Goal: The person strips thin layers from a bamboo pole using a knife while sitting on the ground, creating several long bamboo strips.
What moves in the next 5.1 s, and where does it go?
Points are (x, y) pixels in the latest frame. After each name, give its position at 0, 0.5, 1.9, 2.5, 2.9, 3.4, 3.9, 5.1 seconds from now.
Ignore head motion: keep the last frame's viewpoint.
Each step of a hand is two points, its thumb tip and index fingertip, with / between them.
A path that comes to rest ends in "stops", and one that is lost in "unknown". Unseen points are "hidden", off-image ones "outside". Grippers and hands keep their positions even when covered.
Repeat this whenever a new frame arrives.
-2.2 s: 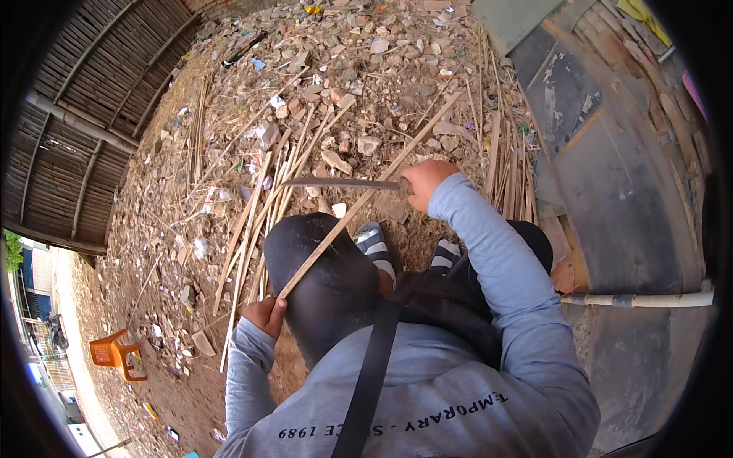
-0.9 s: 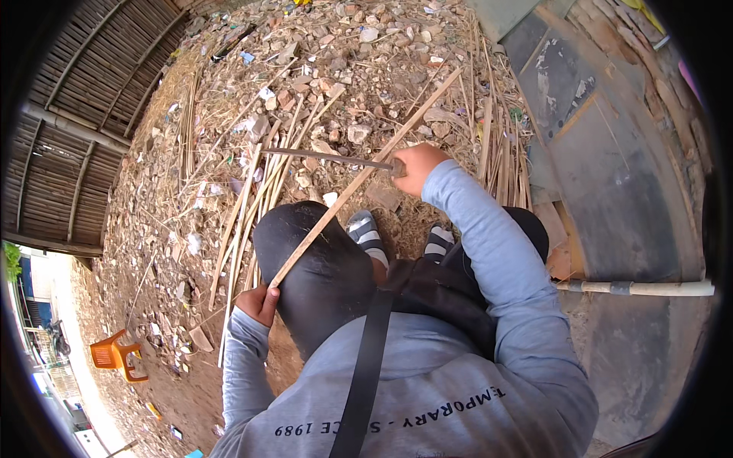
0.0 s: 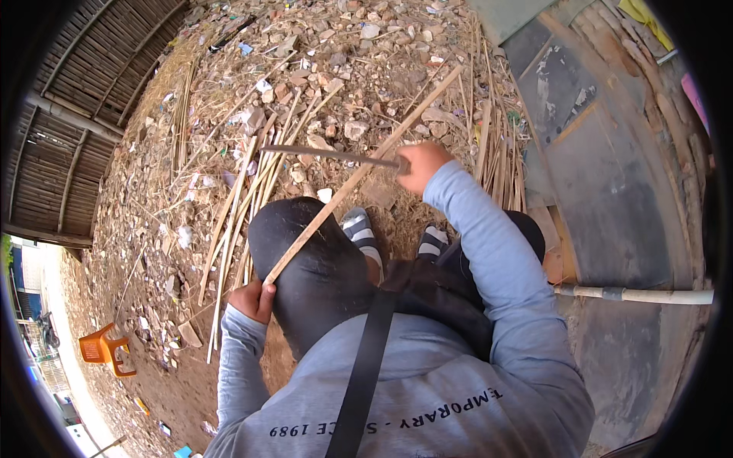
long knife with wooden handle: (340, 156) (345, 161) (341, 169) (353, 146) (343, 163) (357, 150) (392, 121) (400, 127)
right hand: (402, 175)/(405, 162) (406, 177)/(409, 165) (399, 185)/(405, 170) (403, 175)/(408, 159) (405, 176)/(409, 164) (406, 176)/(408, 163) (411, 159)/(413, 150) (422, 159)/(428, 149)

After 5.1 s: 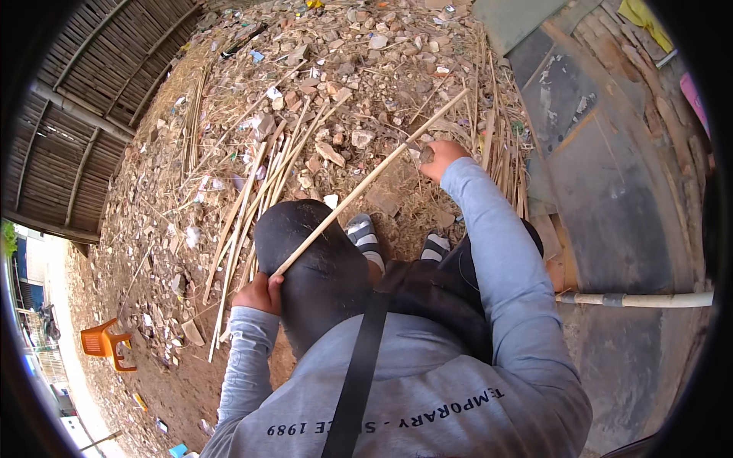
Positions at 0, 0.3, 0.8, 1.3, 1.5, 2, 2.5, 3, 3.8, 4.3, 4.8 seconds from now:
long thin bamboo strip: (366, 181) (365, 176) (369, 178) (371, 175) (368, 168) (368, 170) (369, 170) (369, 168) stops
long knife with wooden handle: (399, 136) (373, 155) (395, 140) (394, 138) (349, 150) (340, 167) (343, 169) (349, 156) (363, 146) (361, 136) (367, 136)
right hand: (420, 167)/(426, 157) (409, 179)/(411, 167) (417, 171)/(420, 158) (415, 167)/(422, 157) (404, 176)/(411, 164) (400, 183)/(406, 172) (402, 183)/(407, 172) (401, 179)/(408, 168) (406, 175)/(413, 161) stops

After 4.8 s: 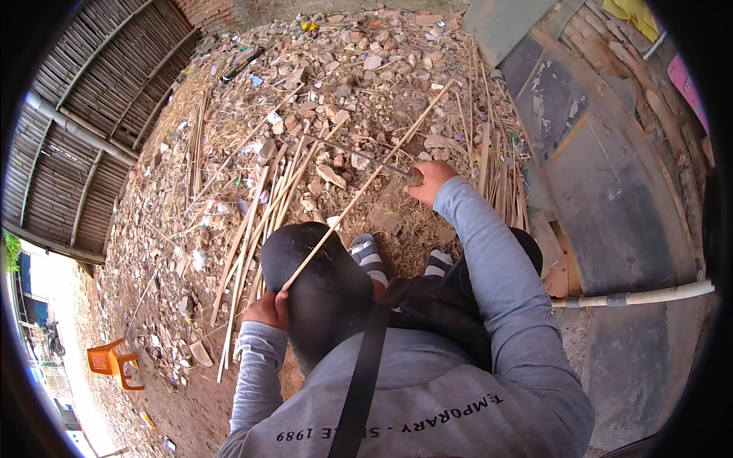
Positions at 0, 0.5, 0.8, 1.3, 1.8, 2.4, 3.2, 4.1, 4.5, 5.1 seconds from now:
long thin bamboo strip: (366, 184) (367, 184) (368, 184) (367, 185) (367, 185) (366, 186) (366, 186) (358, 192) (355, 191) (361, 201)
long knife with wooden handle: (368, 158) (369, 157) (369, 157) (368, 157) (369, 158) (369, 158) (350, 183) (387, 160) (388, 159) (357, 196)
right hand: (407, 192)/(413, 176) (406, 193)/(414, 172) (406, 195)/(414, 172) (406, 195)/(413, 177) (405, 194)/(411, 178) (403, 195)/(410, 178) (408, 198)/(413, 186) (407, 190)/(412, 180) (405, 189)/(411, 177) (396, 211)/(399, 200)

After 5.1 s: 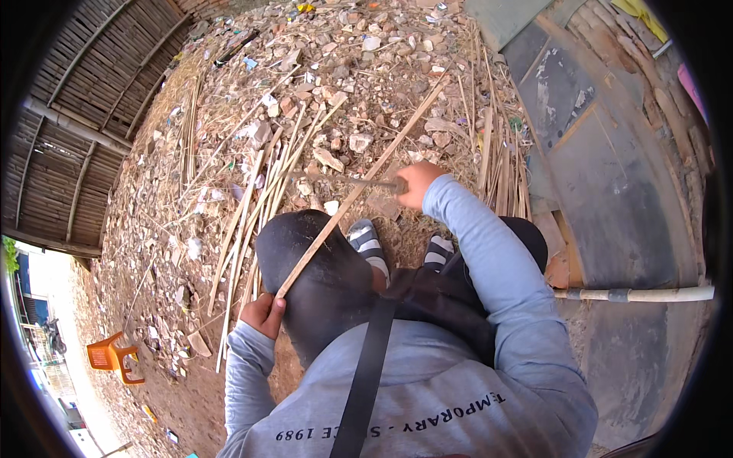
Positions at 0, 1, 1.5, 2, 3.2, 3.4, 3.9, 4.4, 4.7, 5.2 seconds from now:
long thin bamboo strip: (360, 187) (345, 185) (347, 184) (352, 195) (352, 198) (351, 194) (351, 198) (341, 187) (339, 180) (339, 187)
long knife with wooden handle: (355, 181) (347, 180) (336, 190) (328, 211) (343, 169) (368, 166) (381, 146) (315, 201) (318, 191) (317, 194)
right hand: (397, 197)/(400, 185) (393, 189)/(395, 174) (392, 203)/(391, 183) (387, 217)/(391, 201) (390, 193)/(393, 176) (396, 183)/(401, 170) (401, 177)/(403, 164) (374, 207)/(378, 197) (372, 206)/(377, 195) (374, 207)/(380, 192)

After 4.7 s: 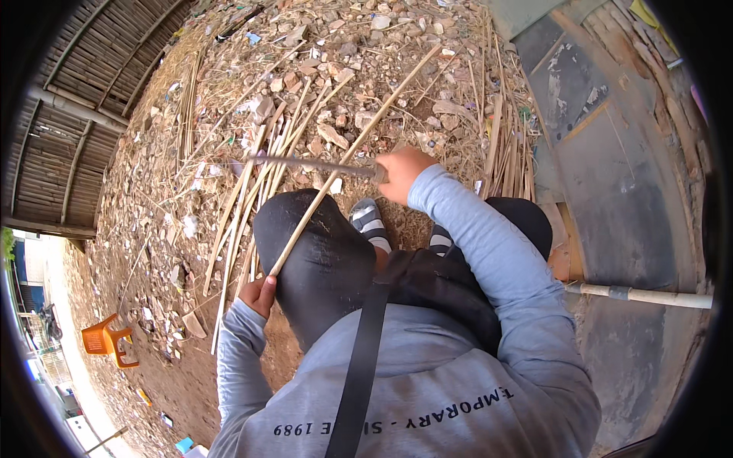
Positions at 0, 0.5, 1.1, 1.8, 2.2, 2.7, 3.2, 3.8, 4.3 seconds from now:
long thin bamboo strip: (347, 156) (348, 163) (361, 167) (362, 164) (359, 169) (360, 165) (353, 164) (364, 164) (364, 173)
long knife with wooden handle: (325, 166) (325, 169) (341, 151) (359, 132) (370, 136) (353, 159) (335, 175) (360, 139) (338, 163)
right hand: (382, 185)/(387, 173) (384, 185)/(391, 170) (391, 173)/(399, 163) (399, 168)/(403, 154) (401, 164)/(405, 154) (389, 176)/(395, 164) (395, 188)/(395, 170) (399, 170)/(401, 159) (396, 183)/(399, 172)

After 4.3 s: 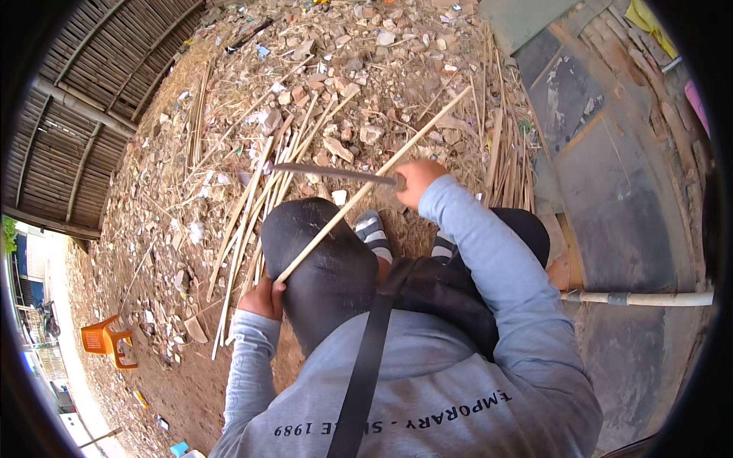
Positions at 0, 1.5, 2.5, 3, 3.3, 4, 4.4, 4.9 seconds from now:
long knife with wooden handle: (346, 174) (377, 154) (373, 170) (354, 159) (369, 156) (376, 152) (378, 145) (386, 124)
right hand: (401, 195)/(403, 184) (415, 183)/(417, 171) (412, 191)/(409, 178) (403, 188)/(406, 177) (418, 181)/(419, 172) (417, 180)/(418, 170) (418, 178)/(420, 162) (422, 163)/(423, 152)

